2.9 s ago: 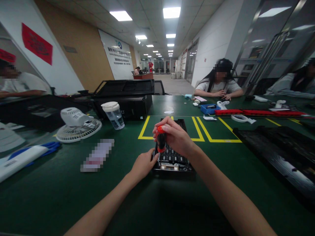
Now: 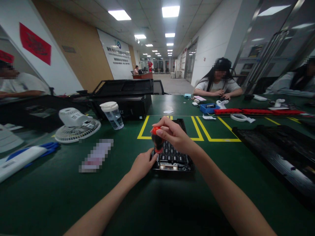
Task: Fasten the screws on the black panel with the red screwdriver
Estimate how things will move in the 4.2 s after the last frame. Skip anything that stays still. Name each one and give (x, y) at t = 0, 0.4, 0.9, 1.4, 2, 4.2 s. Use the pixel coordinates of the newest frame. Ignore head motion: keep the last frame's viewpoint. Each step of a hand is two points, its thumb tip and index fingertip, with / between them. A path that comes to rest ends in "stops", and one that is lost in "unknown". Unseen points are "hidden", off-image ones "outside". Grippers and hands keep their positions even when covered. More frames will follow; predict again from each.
red and black screwdriver: (158, 142) (157, 142) (155, 142) (155, 140) (179, 127) hidden
left hand: (157, 154)/(156, 151) (157, 154)/(156, 151) (156, 154)/(156, 151) (156, 154)/(156, 151) (155, 154)/(154, 150) (163, 174)/(165, 169)
right hand: (157, 132)/(156, 130) (157, 131)/(156, 130) (152, 132)/(154, 131) (154, 129)/(153, 127) (174, 112)/(180, 114) unknown

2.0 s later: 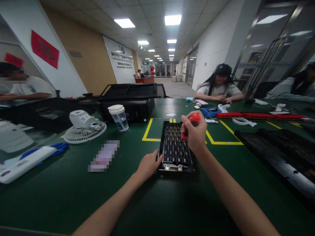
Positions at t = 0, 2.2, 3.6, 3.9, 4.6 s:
red and black screwdriver: (188, 129) hidden hidden hidden (224, 176)
small black lattice panel: (176, 146) hidden (163, 111) stops
long black plastic panel: (284, 165) (284, 165) (284, 165) (284, 165) (232, 164)
left hand: (163, 155)/(160, 151) (171, 173)/(172, 169) (170, 173)/(173, 169) (170, 173)/(173, 169) (168, 169)/(170, 165)

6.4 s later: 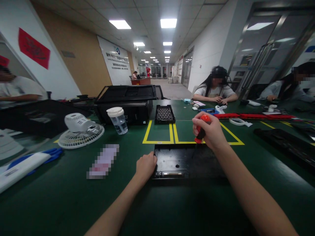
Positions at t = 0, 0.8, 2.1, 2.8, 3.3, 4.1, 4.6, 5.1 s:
red and black screwdriver: (201, 132) (198, 138) (201, 140) (217, 141) (218, 141) (216, 148) (217, 146) (216, 143)
small black screw: hidden hidden hidden (178, 161) (178, 161) (180, 165) (183, 157) (186, 157)
left hand: (155, 156)/(153, 158) (176, 164)/(179, 161) (176, 162)/(177, 159) (177, 162)/(177, 160) (177, 162)/(178, 160) (178, 164)/(182, 165) (174, 159)/(177, 156) (168, 184)/(171, 162)
right hand: (193, 120)/(196, 122) (192, 126)/(195, 128) (198, 127)/(203, 130) (244, 121)/(231, 133) (239, 122)/(231, 134) (239, 140)/(225, 146) (242, 137)/(227, 143) (233, 131)/(223, 138)

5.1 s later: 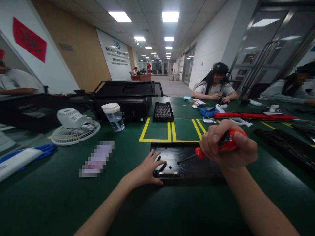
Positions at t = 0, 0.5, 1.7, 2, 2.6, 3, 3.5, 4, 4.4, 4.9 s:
red and black screwdriver: (215, 147) (206, 146) (198, 149) stops
long black plastic panel: (188, 161) (192, 158) (195, 158) stops
small black screw: (178, 163) (184, 167) hidden hidden hidden hidden hidden hidden hidden hidden
left hand: (161, 186)/(167, 163) (167, 180)/(169, 163) (171, 179)/(171, 162) (171, 179)/(171, 162) (171, 179)/(171, 162) (170, 179)/(171, 162) (171, 178)/(172, 163) (171, 177)/(172, 166) (171, 176)/(171, 170) (171, 176)/(171, 169)
right hand: (236, 134)/(223, 142) (214, 131)/(207, 139) (197, 137)/(193, 144) (196, 138)/(193, 144) (196, 139)/(192, 145) (195, 140)/(192, 146) (194, 138)/(192, 144) (195, 138)/(190, 144) stops

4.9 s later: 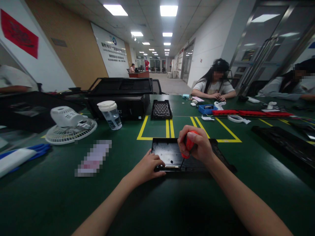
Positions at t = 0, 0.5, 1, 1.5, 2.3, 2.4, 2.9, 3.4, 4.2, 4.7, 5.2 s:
right hand: (187, 134)/(182, 142) (186, 135)/(182, 143) (187, 135)/(183, 142) (187, 135)/(183, 142) (187, 133)/(183, 141) (188, 134)/(183, 141) (195, 130)/(185, 138) stops

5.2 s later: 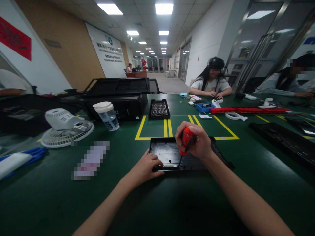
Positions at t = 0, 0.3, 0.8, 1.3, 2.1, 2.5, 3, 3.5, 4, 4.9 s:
right hand: (190, 128)/(181, 136) (190, 128)/(181, 137) (187, 128)/(180, 136) (184, 128)/(178, 135) (180, 128)/(181, 129) (180, 129)/(174, 132) (179, 130)/(176, 131) (178, 130)/(178, 131) (179, 128)/(182, 129) (186, 126)/(177, 131)

